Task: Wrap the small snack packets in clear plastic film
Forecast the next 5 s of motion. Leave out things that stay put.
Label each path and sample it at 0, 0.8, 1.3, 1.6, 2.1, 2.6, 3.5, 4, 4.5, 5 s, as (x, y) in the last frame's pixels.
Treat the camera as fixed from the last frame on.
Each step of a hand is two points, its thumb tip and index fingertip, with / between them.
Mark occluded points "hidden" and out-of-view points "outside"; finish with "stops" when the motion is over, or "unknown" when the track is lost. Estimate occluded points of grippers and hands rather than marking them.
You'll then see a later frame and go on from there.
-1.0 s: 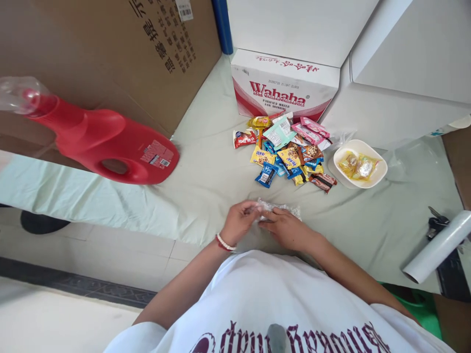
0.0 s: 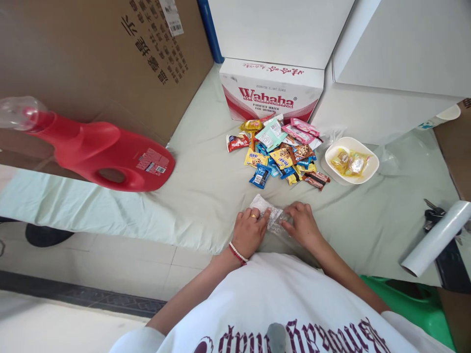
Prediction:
brown and white snack packet in clear film: (266, 212) (260, 208) (311, 207) (382, 140) (346, 151) stops
clear plastic film sheet: hidden hidden hidden hidden hidden hidden (281, 214) (283, 203) (290, 210) (289, 215)
left hand: (266, 222)/(270, 209) (262, 213)/(253, 205) (281, 234)/(284, 214) (245, 226)/(241, 214) (240, 229)/(243, 223) (240, 228)/(244, 223) (288, 210)/(280, 215) (274, 211)/(268, 206) (289, 209)/(288, 212) (269, 200)/(267, 206)
right hand: (283, 219)/(284, 215) (269, 206)/(264, 206) (316, 211)/(316, 201) (384, 135)/(383, 136) (352, 150)/(352, 150) (339, 129)/(342, 135) (295, 216)/(296, 212) (305, 205)/(305, 207) (299, 211)/(295, 210) (316, 205)/(315, 209)

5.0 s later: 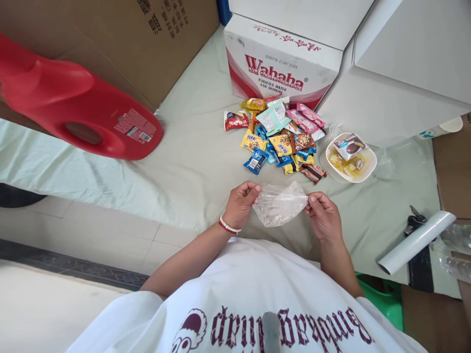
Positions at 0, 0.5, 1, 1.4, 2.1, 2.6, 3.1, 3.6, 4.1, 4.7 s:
clear plastic film sheet: (280, 204) (282, 200) (271, 188) (263, 184) (273, 190) (270, 186) (255, 183) (261, 196) (255, 181) (271, 181)
left hand: (262, 186)/(258, 192) (267, 195)/(264, 190) (268, 201)/(261, 181) (268, 206)/(268, 190) (235, 179)/(234, 185) (235, 174)/(234, 182) (219, 164)/(219, 171) (233, 173)/(229, 179) (219, 170)/(216, 173) (259, 177)/(264, 185)
right hand: (310, 197)/(308, 201) (314, 200)/(312, 199) (294, 199)/(288, 202) (272, 189)/(272, 190) (316, 201)/(314, 203) (286, 206)/(289, 186) (280, 198)/(275, 197) (276, 217)/(273, 207) (291, 187)/(292, 190) (285, 192)/(285, 193)

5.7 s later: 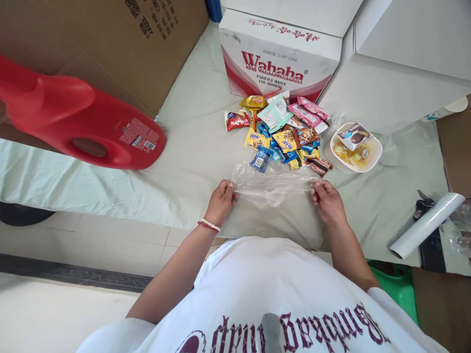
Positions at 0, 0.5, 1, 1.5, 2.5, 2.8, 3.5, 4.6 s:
clear plastic film sheet: (274, 186) (271, 186) (270, 181) (269, 182) (274, 205) (278, 200) (266, 206) (266, 206)
left hand: (235, 183)/(232, 192) (238, 181)/(238, 183) (255, 187)/(244, 181) (252, 191)/(244, 184) (227, 221)/(238, 216) (263, 208)/(270, 198) (253, 213)/(250, 187) (252, 213)/(250, 187)
right hand: (314, 182)/(314, 184) (298, 188)/(297, 193) (289, 189)/(296, 185) (286, 190)/(296, 189) (310, 230)/(316, 232) (293, 216)/(292, 201) (294, 135)/(286, 124) (262, 103)/(260, 95)

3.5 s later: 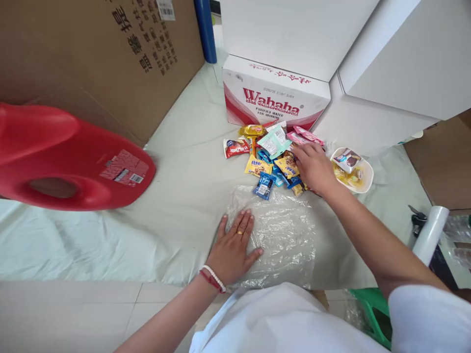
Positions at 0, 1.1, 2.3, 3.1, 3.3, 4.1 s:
clear plastic film sheet: (275, 235) (275, 235) (275, 235) (268, 243) (269, 238) (269, 219)
yellow snack packet: (252, 130) (251, 130) (273, 231) (271, 234) (269, 232) (267, 226)
left hand: (262, 248)/(256, 217) (261, 248)/(256, 217) (257, 253)/(245, 221) (229, 282)/(246, 254) (241, 279)/(247, 239) (233, 221)/(228, 233)
right hand: (298, 161)/(289, 150) (263, 131)/(260, 125) (285, 239)/(276, 223) (304, 261)/(296, 262) (302, 237)/(298, 240) (293, 221)/(302, 230)

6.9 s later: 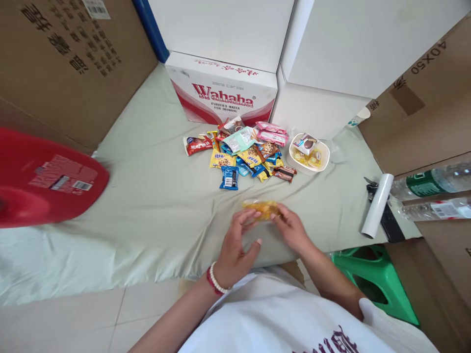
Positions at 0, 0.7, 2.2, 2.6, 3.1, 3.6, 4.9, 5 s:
clear plastic film sheet: (261, 210) (317, 158) (334, 155) stops
yellow snack packet: (261, 210) (317, 158) (334, 155) stops
clear plastic bowl: hidden hidden (360, 141) (371, 156) (371, 149) (269, 212) (187, 206) (187, 206)
left hand: (259, 238)/(256, 213) (199, 239)/(198, 231) (203, 240)/(208, 237) (205, 240)/(211, 237) (205, 240)/(211, 237) (193, 243)/(192, 237) (218, 259)/(227, 262) (219, 259)/(228, 262)
right hand: (273, 213)/(268, 206) (326, 155)/(324, 151) (350, 153)/(351, 149) (344, 173)/(349, 162) (382, 166)/(377, 162) (298, 230)/(285, 224) (294, 127)/(290, 133) (305, 131)/(303, 135)

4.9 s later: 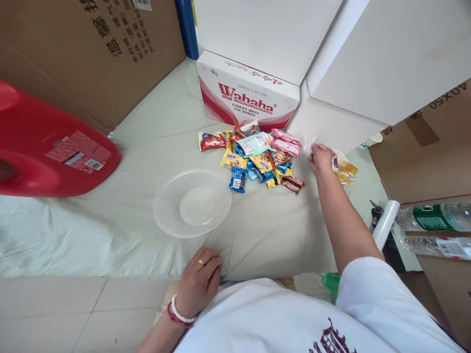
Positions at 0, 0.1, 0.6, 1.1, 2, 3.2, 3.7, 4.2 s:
clear plastic film sheet: (310, 146) (318, 148) (277, 227) (264, 228) (263, 221) (282, 227) (286, 235) (281, 235)
left hand: (217, 261)/(225, 266) (218, 261)/(226, 266) (273, 229)/(273, 231) (271, 233)/(260, 234) (277, 241)/(279, 235) (251, 216)/(253, 212) (266, 211)/(253, 214) (264, 246)/(253, 221)
right hand: (310, 139)/(304, 144) (320, 145)/(317, 148) (286, 229)/(287, 228) (280, 230)/(279, 222) (298, 221)/(295, 224) (314, 225)/(315, 224) (310, 255)/(312, 239) (322, 221)/(316, 224)

